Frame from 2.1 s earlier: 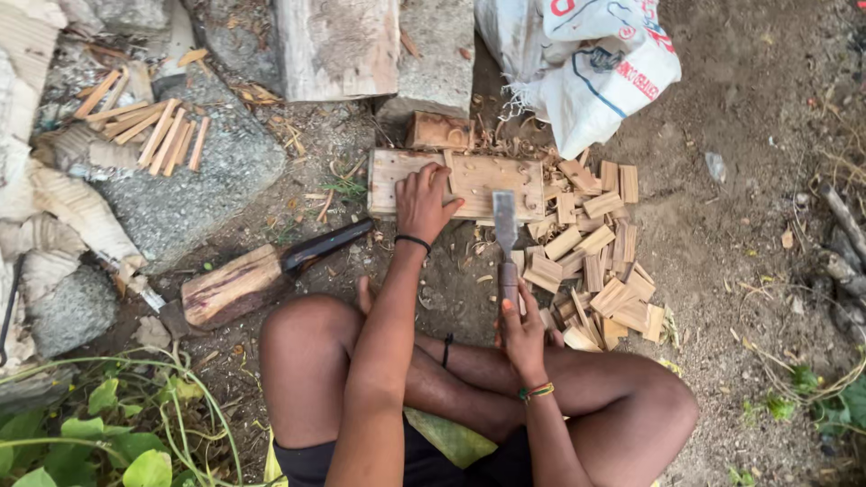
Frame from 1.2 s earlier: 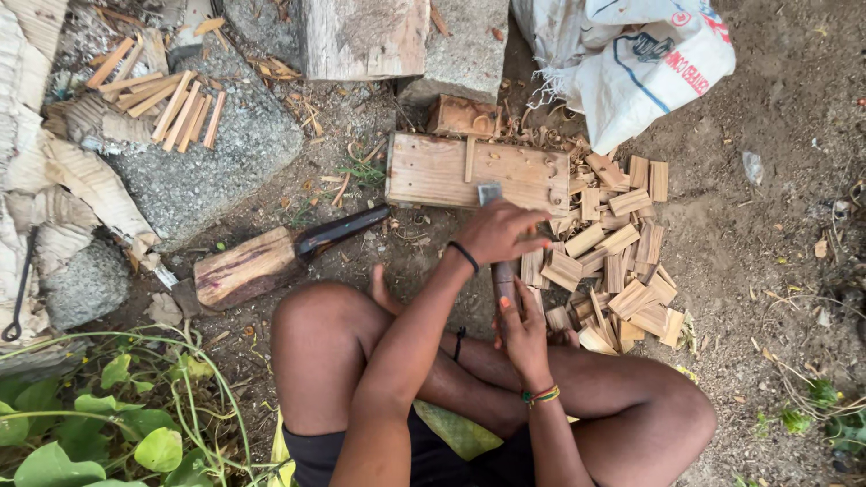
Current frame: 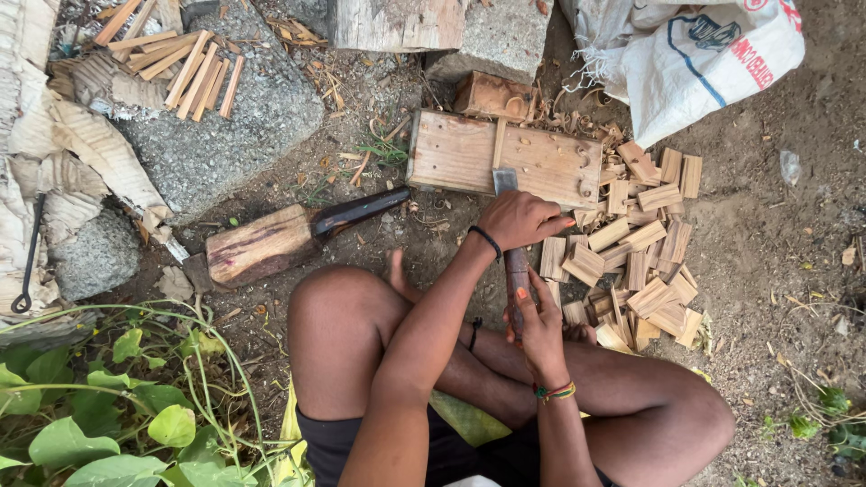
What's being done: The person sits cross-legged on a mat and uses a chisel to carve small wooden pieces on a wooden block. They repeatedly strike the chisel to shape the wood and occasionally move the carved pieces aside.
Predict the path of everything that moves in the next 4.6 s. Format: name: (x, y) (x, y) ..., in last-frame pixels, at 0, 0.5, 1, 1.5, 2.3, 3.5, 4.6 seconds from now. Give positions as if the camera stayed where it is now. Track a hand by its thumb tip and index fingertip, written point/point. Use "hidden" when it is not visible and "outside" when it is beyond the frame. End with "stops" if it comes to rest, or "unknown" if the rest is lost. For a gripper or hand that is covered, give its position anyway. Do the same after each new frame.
wide chisel with brown wooden handle: (514, 243) (508, 241) (504, 237) (502, 221) (502, 191) (515, 220) (504, 232)
left hand: (569, 223)/(546, 224) (562, 218)/(538, 222) (559, 215)/(532, 216) (559, 202)/(532, 204) (562, 172)/(536, 166) (500, 183)/(500, 151) (562, 214)/(537, 212)
right hand: (521, 290)/(527, 268) (511, 288)/(517, 266) (502, 281)/(512, 261) (498, 266)/(510, 246) (495, 224)/(497, 215) (518, 262)/(507, 273) (509, 272)/(503, 287)

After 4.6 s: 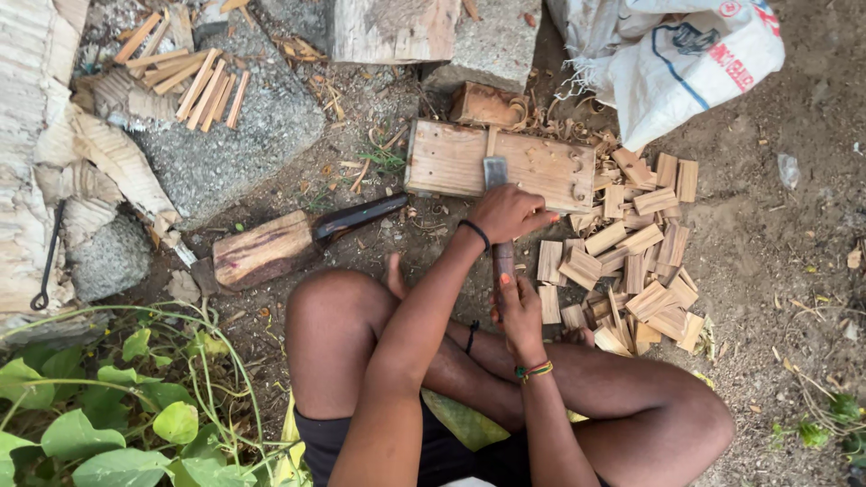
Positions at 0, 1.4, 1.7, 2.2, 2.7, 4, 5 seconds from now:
wide chisel with brown wooden handle: (501, 235) (498, 202) (536, 219) (531, 240) (527, 239) (529, 238) (518, 249)
thin wooden stick: (491, 146) hidden (500, 149) (498, 146) (503, 148) (505, 147) (496, 128)
left hand: (557, 217)/(534, 217) (530, 166)/(517, 167) (514, 169)/(505, 149) (498, 176)/(495, 154) (505, 179)/(504, 151) (499, 175)/(497, 133) (567, 242)/(541, 237)
right hand: (507, 275)/(501, 290) (502, 233)/(491, 244) (535, 259)/(514, 278) (520, 279)/(516, 288) (515, 278)/(512, 287) (514, 285)/(512, 287) (526, 295)/(510, 307)

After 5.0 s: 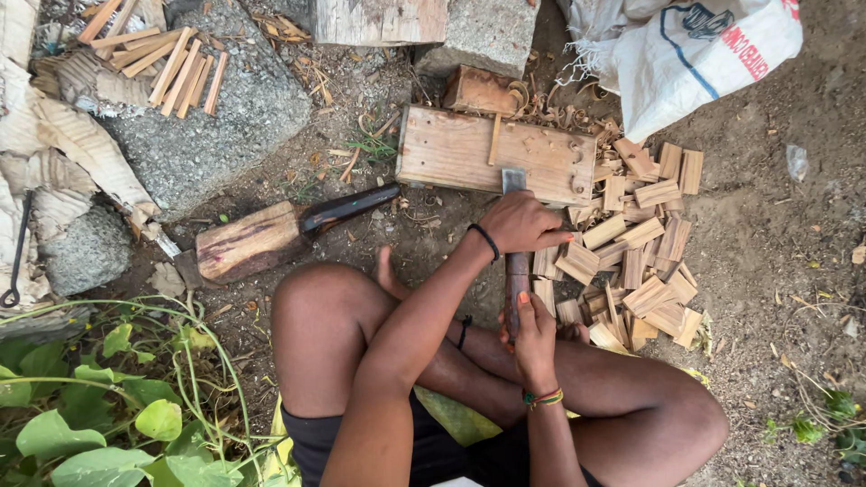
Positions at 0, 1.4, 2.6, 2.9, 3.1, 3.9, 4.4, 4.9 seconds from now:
wide chisel with brown wooden handle: (517, 246) (495, 226) (495, 203) (501, 202) (502, 197) (503, 198) (530, 222) (516, 250)
left hand: (568, 240)/(540, 234) (552, 203)/(523, 212) (552, 191)/(531, 194) (554, 183)/(528, 186) (556, 183)/(532, 183) (556, 175)/(538, 171) (576, 210)/(555, 205) (569, 237)/(545, 232)
right hand: (524, 293)/(508, 305) (498, 272)/(491, 291) (499, 246)/(489, 271) (501, 243)/(495, 262) (497, 237)/(490, 258) (504, 228)/(493, 241) (534, 255)/(520, 271) (525, 296)/(516, 311)

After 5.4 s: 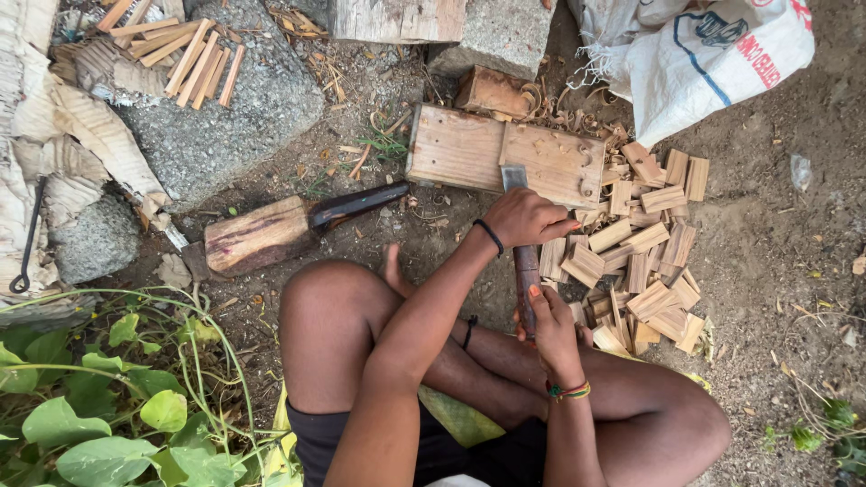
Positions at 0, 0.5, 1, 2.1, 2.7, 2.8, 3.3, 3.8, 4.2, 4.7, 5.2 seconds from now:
wide chisel with brown wooden handle: (524, 242) (522, 240) (512, 238) (513, 195) (513, 192) (519, 194) (540, 210) (536, 235) (541, 246) (524, 241) (524, 240)
left hand: (575, 224)/(553, 223) (572, 222)/(546, 222) (565, 219)/(539, 221) (568, 184)/(538, 185) (562, 165)/(545, 163) (547, 175)/(535, 171) (505, 159)/(499, 133) (506, 164)/(504, 124) (527, 171)/(515, 119) (580, 232)/(552, 230) (575, 221)/(551, 224)
right hand: (534, 288)/(524, 303) (532, 286)/(521, 303) (515, 285)/(510, 302) (515, 239)/(506, 254) (517, 226)/(503, 238) (532, 228)/(514, 244) (544, 249)/(529, 265) (523, 285)/(529, 277) (544, 294)/(537, 285) (531, 291)/(520, 285) (531, 289)/(519, 287)

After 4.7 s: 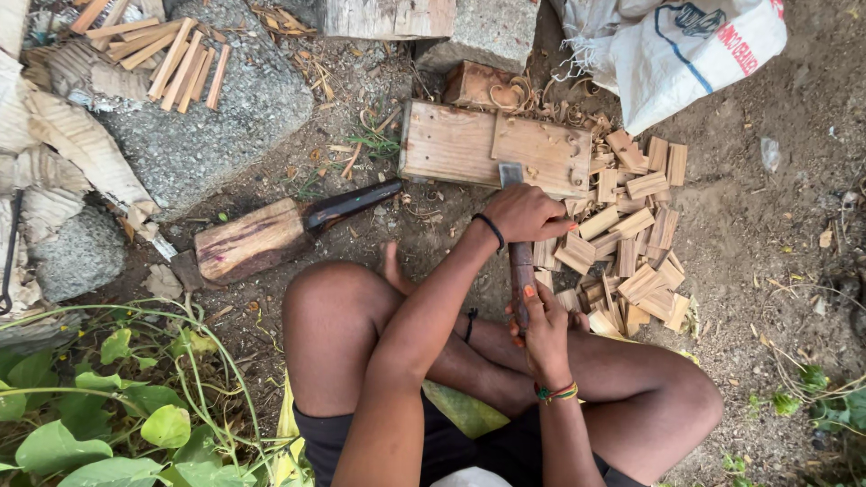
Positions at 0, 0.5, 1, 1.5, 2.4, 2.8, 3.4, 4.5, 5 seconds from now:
wide chisel with brown wooden handle: (520, 239) (519, 238) (512, 236) (505, 228) (506, 216) (506, 213) (505, 209) (511, 190) (570, 230)
left hand: (573, 227)/(545, 227) (567, 217)/(544, 222) (564, 217)/(543, 221) (558, 208)/(539, 212) (561, 197)/(529, 200) (561, 197)/(534, 197) (563, 192)/(535, 193) (538, 173)/(526, 166) (508, 170)/(504, 138)
right hand: (529, 288)/(518, 282) (529, 286)/(516, 284) (519, 285)/(507, 290) (508, 277)/(497, 281) (504, 257)/(498, 270) (504, 256)/(498, 268) (505, 252)/(497, 258) (516, 230)/(505, 236) (569, 274)/(554, 288)

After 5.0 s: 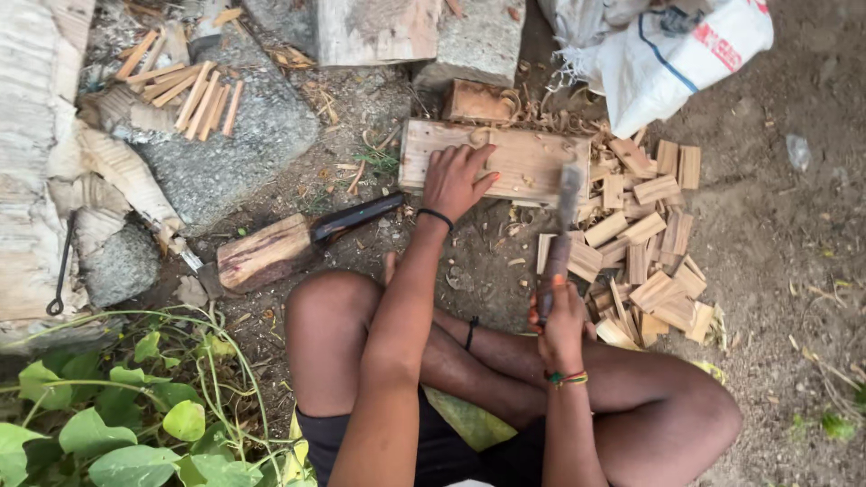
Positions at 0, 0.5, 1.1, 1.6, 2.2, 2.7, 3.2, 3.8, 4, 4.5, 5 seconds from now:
wide chisel with brown wooden handle: (562, 234) (533, 240) (535, 239) (537, 257) (523, 249) (514, 242) (511, 242) (503, 229) (503, 225) (498, 191) (493, 197)
left hand: (496, 178)/(490, 147) (495, 179)/(494, 158) (497, 179)/(498, 144) (492, 178)/(487, 139) (548, 203)/(545, 153) (564, 230)/(537, 229) (557, 220)/(537, 223) (552, 204)/(532, 209) (552, 199)/(529, 206) (552, 174)/(528, 180) (543, 168)/(529, 167)
right hand: (562, 278)/(549, 292) (531, 282)/(526, 287) (532, 283)/(529, 284) (536, 302)/(533, 302) (528, 295)/(522, 297) (526, 289)/(517, 295) (522, 288)/(515, 298) (507, 278)/(503, 287) (502, 268)/(499, 278) (498, 233)/(492, 243) (495, 233)/(488, 245)

